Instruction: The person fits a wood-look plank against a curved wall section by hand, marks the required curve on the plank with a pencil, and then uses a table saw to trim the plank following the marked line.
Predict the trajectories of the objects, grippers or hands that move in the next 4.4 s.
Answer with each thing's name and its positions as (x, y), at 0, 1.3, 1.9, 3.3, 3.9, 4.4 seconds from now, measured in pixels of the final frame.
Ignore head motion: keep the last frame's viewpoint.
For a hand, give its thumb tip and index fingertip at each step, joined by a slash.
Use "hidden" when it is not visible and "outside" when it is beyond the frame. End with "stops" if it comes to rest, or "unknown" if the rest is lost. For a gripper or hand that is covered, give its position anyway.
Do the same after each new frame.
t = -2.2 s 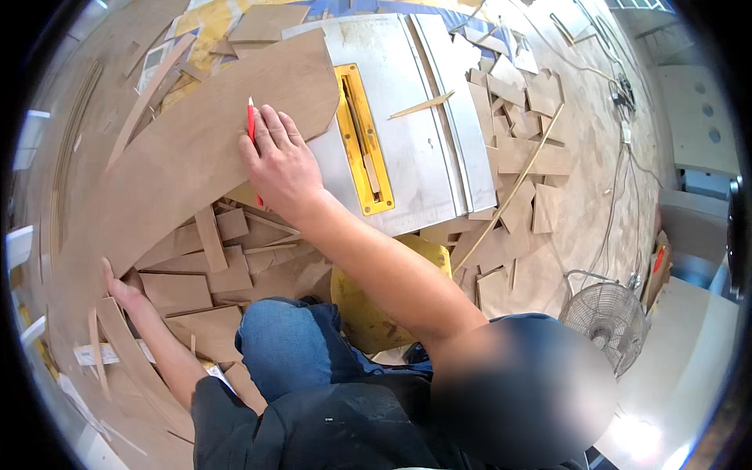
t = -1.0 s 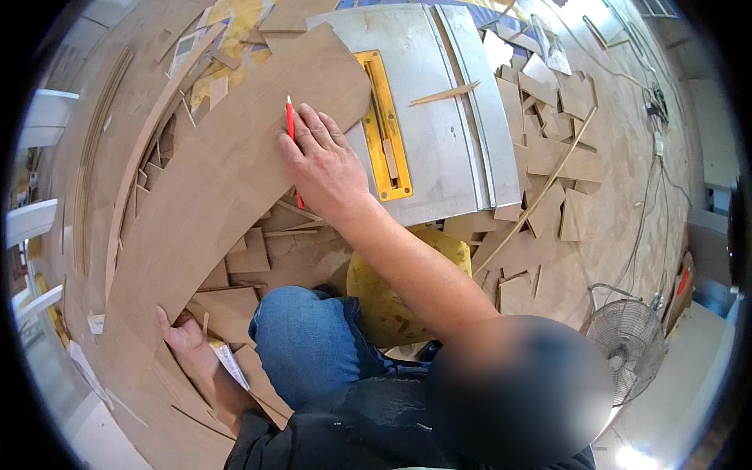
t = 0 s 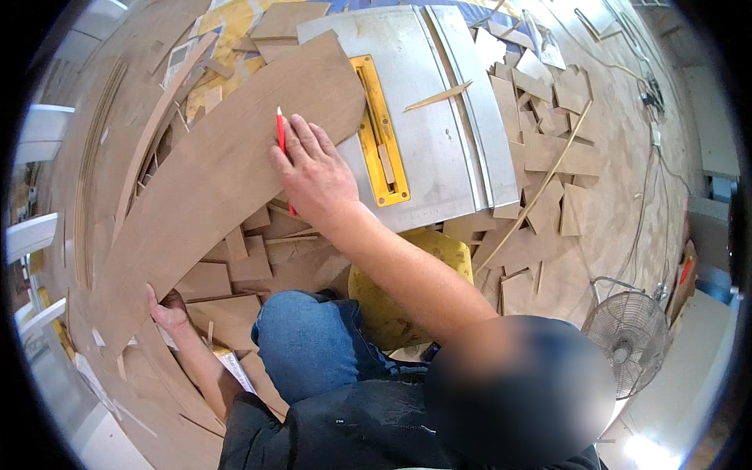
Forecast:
wood-look plank: (214, 170) (214, 137) (211, 127) (208, 141) (163, 133) outside
red pencil: (284, 155) (277, 142) (276, 138) (255, 147) hidden hidden
left hand: (147, 287)/(146, 276) (119, 221)/(125, 215) (107, 203)/(114, 198) (112, 215)/(119, 210) unknown
right hand: (286, 168)/(280, 144) (279, 152)/(272, 127) (277, 146)/(271, 124) (255, 168)/(257, 146) unknown

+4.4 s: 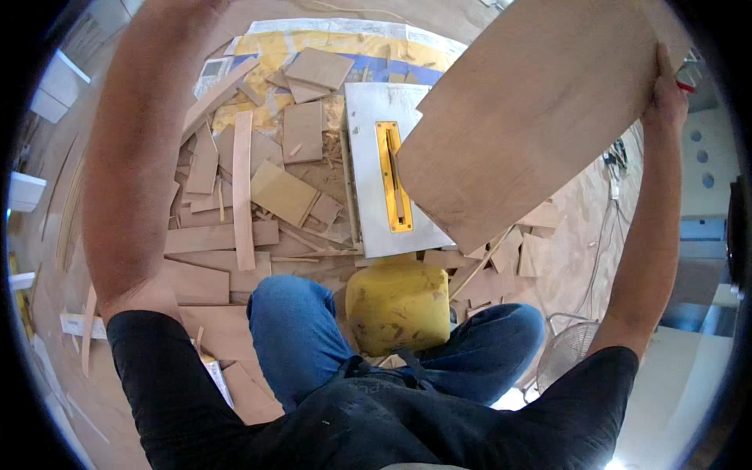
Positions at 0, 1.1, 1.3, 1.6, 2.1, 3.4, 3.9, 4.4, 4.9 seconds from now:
wood-look plank: (546, 106) (461, 89) (460, 93) (463, 96) (460, 99) (463, 110) (464, 114) (466, 117) (465, 125)
red pencil: (684, 86) (526, 109) (529, 105) (534, 111) (532, 114) (535, 124) (540, 130) (540, 132) (546, 137)
right hand: (658, 46)/(655, 58) (513, 96)/(511, 100) (514, 93)/(512, 98) (520, 99)/(517, 106) (517, 103)/(515, 110) (519, 113)/(521, 120) (525, 117)/(525, 122) (525, 119)/(524, 127) (530, 123)/(530, 135)

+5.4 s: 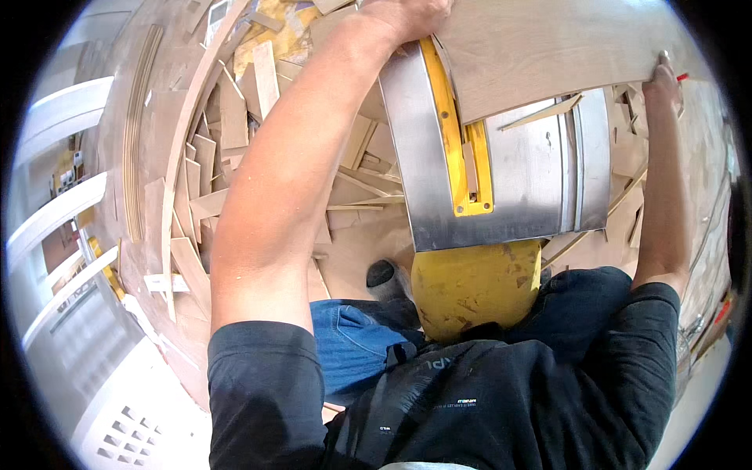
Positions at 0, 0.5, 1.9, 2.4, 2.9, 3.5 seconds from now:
wood-look plank: (570, 38) (567, 42) (561, 48) (551, 121) (544, 160) (569, 219)
red pencil: (681, 78) (682, 80) (655, 92) (653, 152) (641, 14) (637, 55)
left hand: outside outside outside (549, 315)/(543, 252) (497, 264)/(508, 256) (521, 359)/(526, 335)
right hand: (659, 54)/(658, 60) (654, 67)/(662, 63) (641, 69)/(635, 77) (641, 129)/(626, 124) outside (607, 26)/(601, 25)

